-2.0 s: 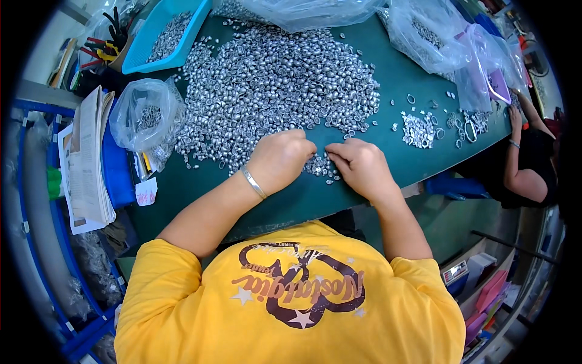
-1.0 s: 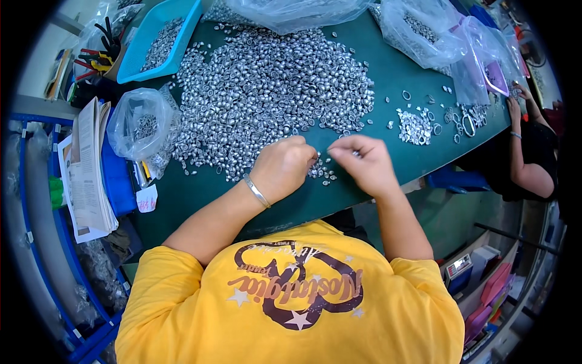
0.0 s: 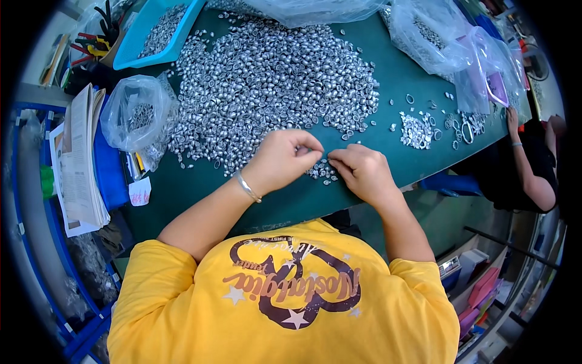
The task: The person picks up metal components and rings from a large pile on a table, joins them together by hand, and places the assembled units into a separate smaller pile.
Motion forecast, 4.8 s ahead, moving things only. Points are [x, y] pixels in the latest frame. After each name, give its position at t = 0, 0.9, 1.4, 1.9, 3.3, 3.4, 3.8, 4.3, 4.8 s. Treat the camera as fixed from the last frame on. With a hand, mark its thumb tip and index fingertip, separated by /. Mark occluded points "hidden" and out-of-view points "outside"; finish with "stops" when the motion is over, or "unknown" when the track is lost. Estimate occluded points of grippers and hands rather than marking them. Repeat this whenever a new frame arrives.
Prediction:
left hand: [316, 154]/[316, 153] [320, 165]/[320, 162] [318, 143]/[319, 144] [318, 174]/[319, 170] [309, 151]/[306, 148] [312, 157]/[308, 152] [297, 163]/[296, 158] [307, 154]/[307, 149] [317, 158]/[316, 151]
right hand: [337, 160]/[335, 155] [340, 174]/[338, 170] [337, 170]/[334, 166] [340, 177]/[339, 175] [320, 154]/[319, 143] [324, 155]/[323, 143] [322, 157]/[321, 152] [332, 159]/[331, 152] [343, 147]/[342, 146]

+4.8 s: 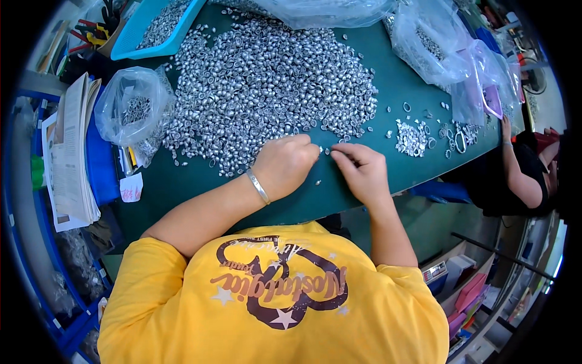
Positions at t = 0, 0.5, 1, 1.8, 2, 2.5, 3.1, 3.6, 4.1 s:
handful of silver metal caps: hidden hidden [342, 160] [344, 156] [344, 155] [345, 152] [333, 153] [317, 148] [301, 143]
left hand: [312, 161]/[312, 154] [307, 167]/[308, 163] [275, 131]/[276, 138] [283, 128]/[287, 130] [284, 142]/[284, 141] [278, 137]/[282, 136] [287, 158]/[287, 157] [288, 135]/[289, 136] [273, 106]/[287, 115]
right hand: [339, 152]/[338, 151] [324, 183]/[325, 176] [321, 155]/[320, 156] [315, 136]/[315, 132] [330, 132]/[325, 134] [327, 138]/[322, 140] [312, 157]/[309, 158] [301, 156]/[303, 153] [296, 119]/[288, 128]

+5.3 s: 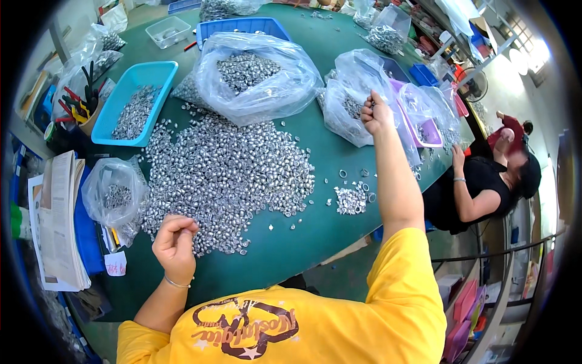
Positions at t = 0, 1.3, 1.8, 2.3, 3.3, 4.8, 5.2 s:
left hand: [187, 228]/[190, 222] [224, 246]/[225, 238] [224, 255]/[225, 250] [228, 258]/[227, 253] [217, 248]/[223, 241] [205, 229]/[235, 229] [198, 224]/[240, 230]
right hand: [373, 90]/[369, 98] [264, 241]/[260, 236] [258, 245]/[254, 239] [256, 248]/[257, 239] [257, 251]/[256, 247] [252, 248]/[252, 243] [233, 254]/[229, 248]

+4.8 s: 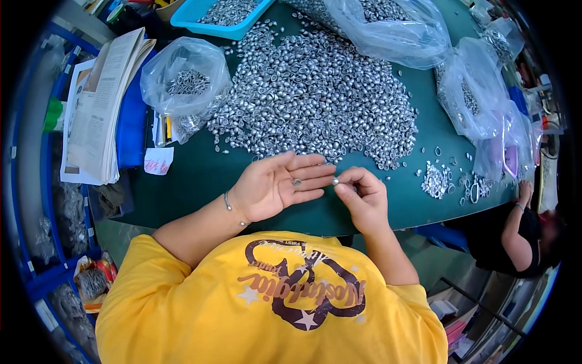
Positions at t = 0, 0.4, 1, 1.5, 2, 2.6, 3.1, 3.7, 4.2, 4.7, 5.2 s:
small silver oval cap: [296, 182] [302, 184] [316, 177] [292, 186] hidden hidden hidden hidden hidden hidden hidden
small silver oval cap: [336, 181] [343, 177] [353, 170] hidden hidden hidden hidden hidden hidden hidden hidden
small silver oval cap: hidden hidden hidden hidden hidden hidden hidden hidden [305, 140] [315, 156] [308, 184]
left hand: [290, 148]/[324, 160] [283, 140]/[328, 163] [302, 181]/[317, 169] [288, 165]/[305, 175] [277, 158]/[281, 156] [286, 162]/[288, 159] [312, 153]/[312, 149] [331, 147]/[335, 142] [305, 146]/[311, 141] [305, 158]/[315, 149] [308, 173]/[324, 172]
right hand: [335, 188]/[337, 183] [310, 187]/[310, 179] [363, 164]/[350, 144] [330, 165]/[319, 161] [346, 238]/[351, 230] [370, 173]/[368, 168] [337, 150]/[344, 151] [348, 164]/[345, 155] [346, 144]/[345, 141] [341, 149]/[340, 144] [341, 146]/[345, 143]

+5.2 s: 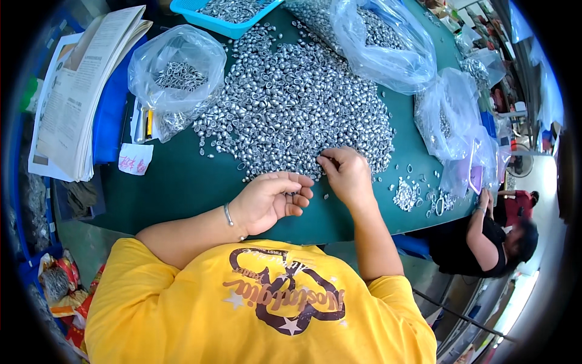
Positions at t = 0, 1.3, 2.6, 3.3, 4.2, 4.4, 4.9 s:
left hand: [294, 183]/[309, 183] [292, 178]/[306, 179] [292, 180]/[303, 180] [291, 179]/[304, 178] [296, 178]/[307, 181] [336, 192]/[327, 209] [445, 349]/[398, 349]
right hand: [324, 158]/[327, 156] [285, 127]/[287, 121] [279, 121]/[283, 116] [288, 126]/[288, 120] [278, 123]/[279, 118] [288, 112]/[284, 115] [256, 119]/[259, 111]

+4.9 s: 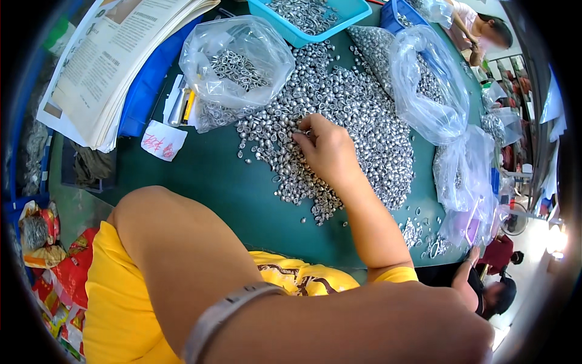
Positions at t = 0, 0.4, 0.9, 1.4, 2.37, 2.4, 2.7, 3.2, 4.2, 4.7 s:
left hand: [447, 363]/[413, 363] outside [333, 222]/[307, 227] [327, 218]/[303, 227] [329, 214]/[306, 224] stops
right hand: [299, 135]/[305, 127] [312, 142]/[317, 137] [338, 151]/[326, 157] [298, 140]/[296, 136] [290, 128]/[291, 124] [288, 129]/[289, 124] [317, 121]/[315, 126] [288, 143]/[284, 136] [310, 114]/[302, 116] [289, 114]/[290, 110]

